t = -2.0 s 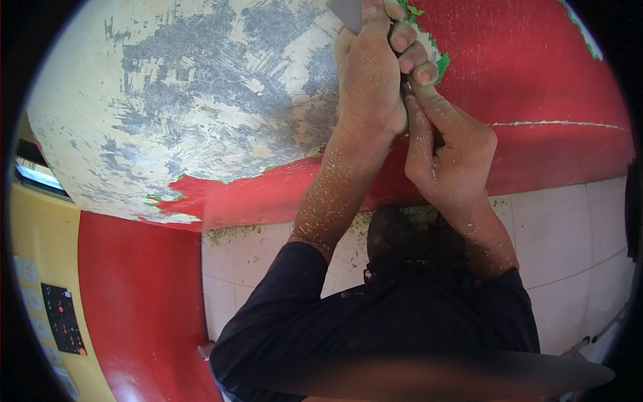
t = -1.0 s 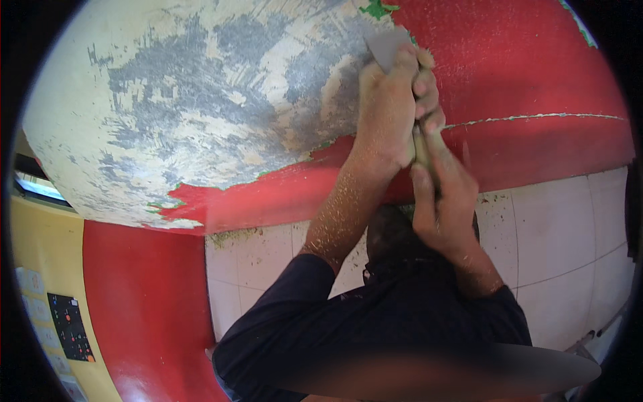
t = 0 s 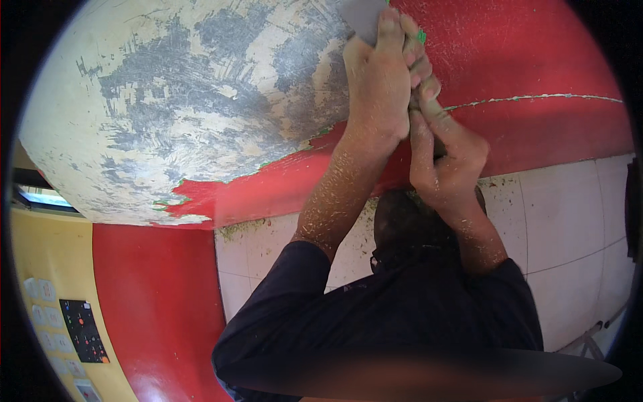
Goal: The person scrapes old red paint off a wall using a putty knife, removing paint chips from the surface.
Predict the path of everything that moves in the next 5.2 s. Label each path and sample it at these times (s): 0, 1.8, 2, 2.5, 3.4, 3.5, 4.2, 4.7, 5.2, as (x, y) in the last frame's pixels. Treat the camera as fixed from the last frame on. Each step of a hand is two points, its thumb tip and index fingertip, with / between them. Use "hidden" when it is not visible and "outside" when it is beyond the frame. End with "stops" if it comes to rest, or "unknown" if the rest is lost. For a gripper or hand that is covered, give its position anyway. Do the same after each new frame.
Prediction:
putty knife with wooden handle: (390, 58) (396, 60) (401, 49) (409, 35) (424, 46) (429, 86) (419, 87) (411, 96) (413, 69)
left hand: (385, 13)/(411, 39) outside/(418, 23) (403, 14)/(431, 43) (405, 5)/(433, 27) (419, 12)/(449, 44) (427, 52)/(454, 81) (432, 73)/(455, 91) (413, 49)/(436, 71) (417, 34)/(438, 63)
right hand: (420, 123)/(415, 92) (440, 120)/(424, 100) (441, 114)/(436, 84) (441, 104)/(436, 73) (452, 110)/(444, 82) (450, 121)/(445, 96) (445, 142)/(439, 113) (429, 133)/(425, 112) (431, 127)/(425, 102)

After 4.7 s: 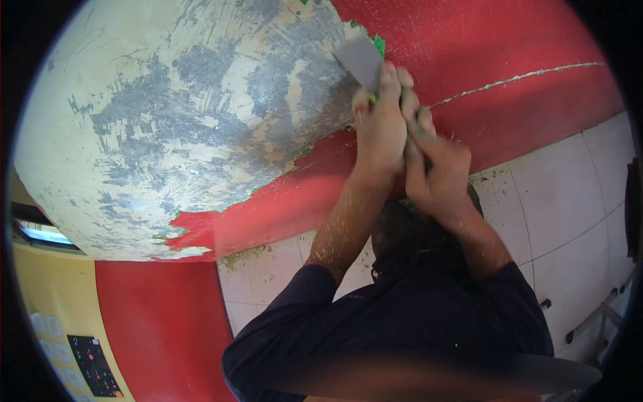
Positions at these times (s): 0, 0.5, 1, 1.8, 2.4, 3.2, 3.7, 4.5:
putty knife with wooden handle: (385, 98) (383, 72) (485, 120) (503, 151) (506, 142) (394, 133) (392, 66) (373, 71)
left hand: (381, 52)/(406, 70) (382, 37)/(406, 62) (363, 62)/(344, 30) (327, 27)/outside (337, 156)/(314, 148) (381, 111)/(415, 104) (384, 44)/(418, 54) (374, 40)/(397, 60)
right hand: (408, 132)/(401, 112) (409, 126)/(399, 102) (500, 145)/(488, 116) (512, 166)/(505, 144) (510, 157)/(503, 133) (412, 185)/(409, 150) (408, 125)/(408, 95) (399, 132)/(394, 103)

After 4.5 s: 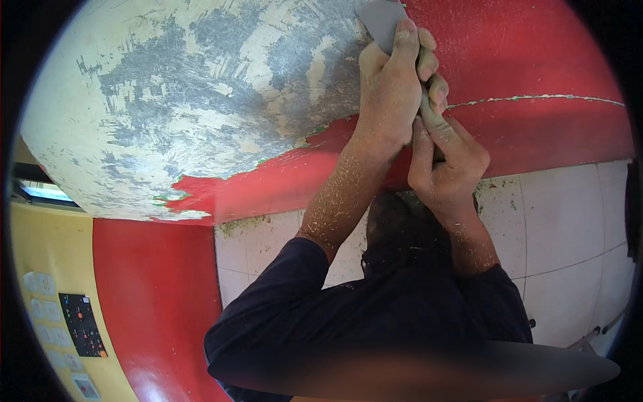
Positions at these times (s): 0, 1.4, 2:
putty knife with wooden handle: (402, 62) (394, 33) (402, 64)
left hand: (408, 31)/(429, 56) (396, 5)/(425, 43) (404, 23)/(426, 54)
right hand: (419, 128)/(419, 99) (427, 122)/(424, 86) (425, 145)/(422, 108)

